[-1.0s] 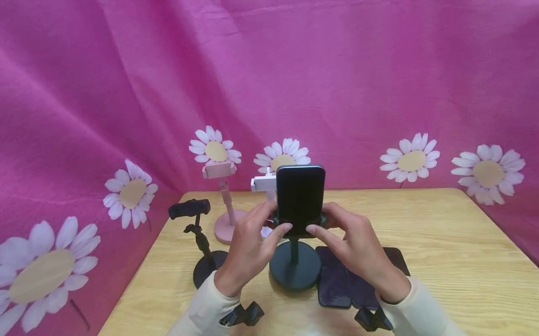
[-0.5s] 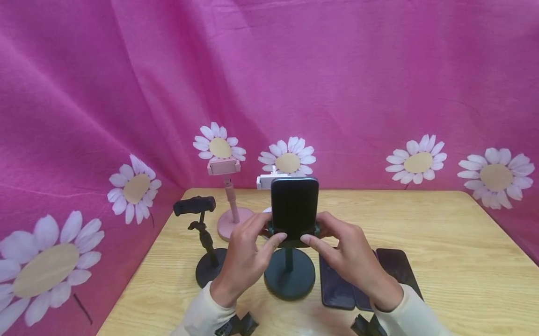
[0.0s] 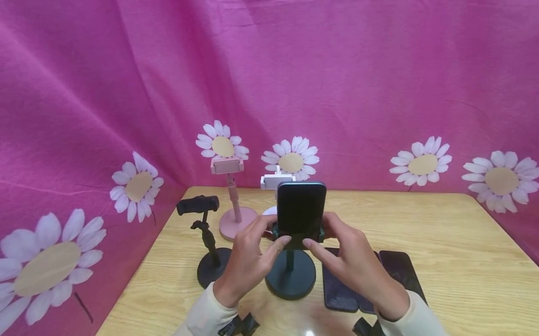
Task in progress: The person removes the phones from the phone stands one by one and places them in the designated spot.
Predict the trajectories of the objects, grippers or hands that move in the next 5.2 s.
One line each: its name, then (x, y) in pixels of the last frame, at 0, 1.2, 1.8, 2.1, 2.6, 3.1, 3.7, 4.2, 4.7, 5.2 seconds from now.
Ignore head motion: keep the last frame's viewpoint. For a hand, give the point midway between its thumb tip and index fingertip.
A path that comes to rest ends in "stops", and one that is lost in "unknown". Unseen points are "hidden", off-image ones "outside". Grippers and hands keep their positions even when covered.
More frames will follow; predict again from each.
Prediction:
black smartphone with light blue edge: (300, 215) (304, 205) (303, 205) (305, 206) (308, 211) (308, 212) (301, 214) (365, 213) (419, 247) (443, 277)
dark green phone stand: (291, 259) (293, 250) (292, 251) (292, 251) (292, 251) (293, 252) (291, 254) (280, 247) (266, 246) (265, 247)
left hand: (291, 226) (291, 219) (288, 219) (282, 219) (280, 219) (284, 219) (280, 217) (262, 216) (247, 216) (244, 216)
right hand: (308, 227) (294, 189) (295, 187) (295, 188) (296, 194) (297, 195) (295, 192) (362, 189) (407, 220) (426, 249)

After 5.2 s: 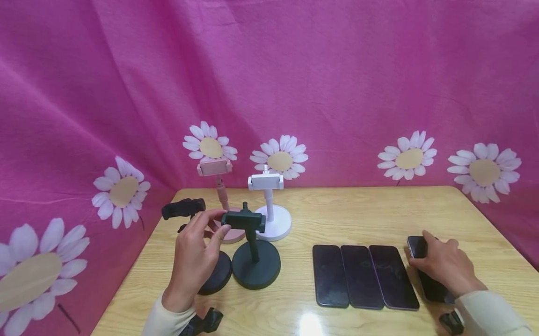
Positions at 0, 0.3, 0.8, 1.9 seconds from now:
right hand: (414, 243) (411, 250) (406, 246) (401, 249)

